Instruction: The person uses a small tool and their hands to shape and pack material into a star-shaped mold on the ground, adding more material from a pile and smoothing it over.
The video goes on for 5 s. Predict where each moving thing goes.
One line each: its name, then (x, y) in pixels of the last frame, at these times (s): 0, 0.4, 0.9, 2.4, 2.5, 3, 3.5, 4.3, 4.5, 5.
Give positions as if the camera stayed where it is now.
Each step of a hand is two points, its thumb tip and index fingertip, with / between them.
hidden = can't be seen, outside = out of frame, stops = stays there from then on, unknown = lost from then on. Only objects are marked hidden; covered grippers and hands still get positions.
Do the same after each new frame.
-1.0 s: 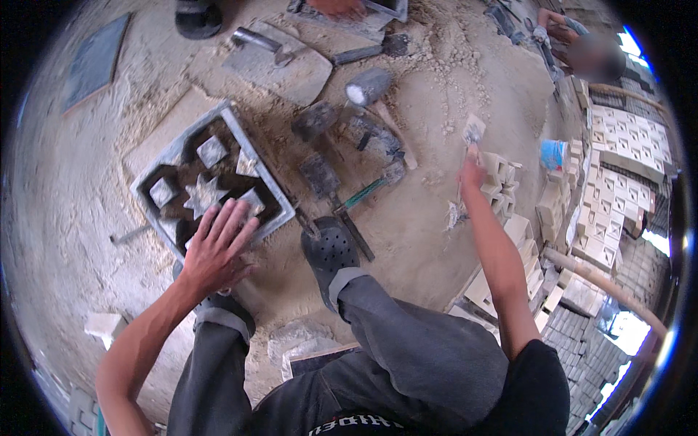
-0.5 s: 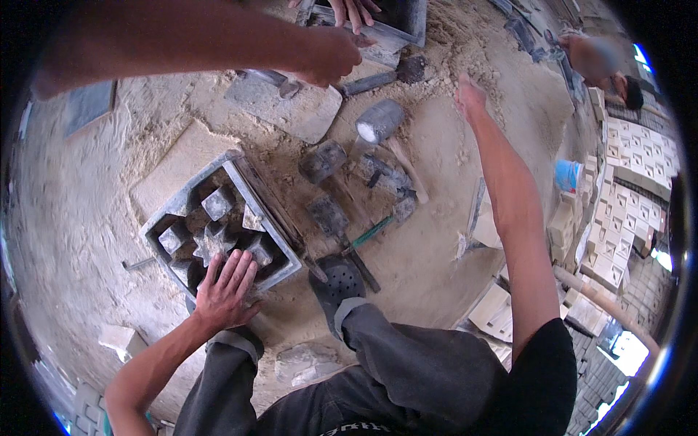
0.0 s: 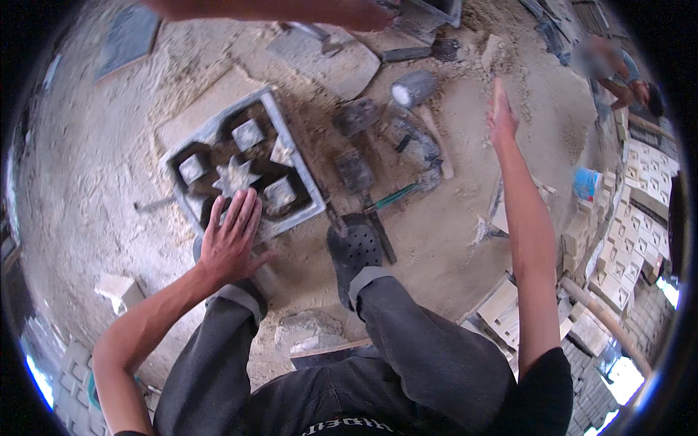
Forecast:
small trowel with wooden handle: (494, 63) (437, 95) (266, 187) (382, 112) (420, 104) (509, 140) (475, 54) (379, 147) (326, 173) (339, 188)
left hand: (271, 258)/(255, 200) (245, 255)/(190, 195) (247, 258)/(183, 200) (238, 212)/(202, 159) (247, 236)/(222, 177) (252, 235)/(227, 174) (251, 242)/(230, 183) (283, 225)/(246, 133) (295, 222)/(246, 139) (300, 224)/(263, 153)
right hand: (501, 90)/(496, 91) (468, 151)/(469, 133) (337, 215)/(321, 190) (424, 182)/(427, 157) (446, 169)/(455, 146) (507, 143)/(505, 149) (479, 54)/(472, 69) (417, 212)/(417, 188) (365, 246)/(370, 213) (376, 263)/(370, 238)

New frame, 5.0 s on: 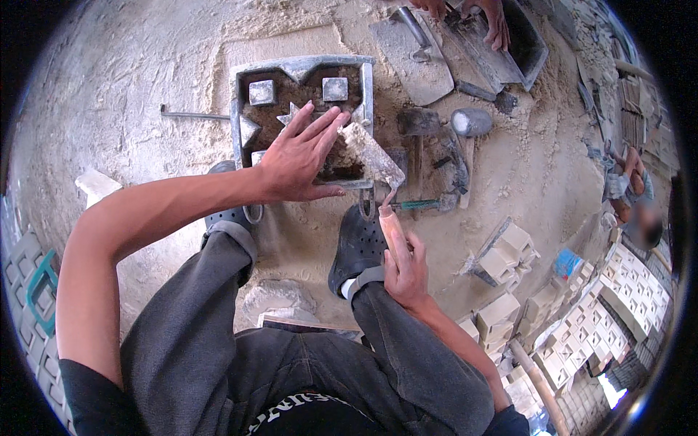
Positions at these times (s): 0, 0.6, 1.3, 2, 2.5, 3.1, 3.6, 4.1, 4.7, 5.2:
small trowel with wooden handle: (385, 177) (469, 173) (519, 136) (537, 132) (448, 133) (386, 144) (426, 165) (505, 193) (538, 140) (540, 122)
left hand: (341, 191)/(343, 113) (328, 206)/(358, 153) (317, 198)/(353, 170) (291, 203)/(312, 153) (290, 200)/(282, 119) (324, 184)/(320, 112) (336, 194)/(341, 133) (308, 206)/(345, 167) (282, 206)/(307, 162) (277, 208)/(275, 133)
right hand: (388, 257)/(397, 231) (455, 235)/(472, 219) (520, 144)/(512, 152) (532, 152)/(524, 153) (466, 192)/(469, 171) (415, 223)/(416, 197) (432, 245)/(443, 222) (502, 213)/(502, 214) (529, 138)/(522, 142) (539, 150)/(536, 145)

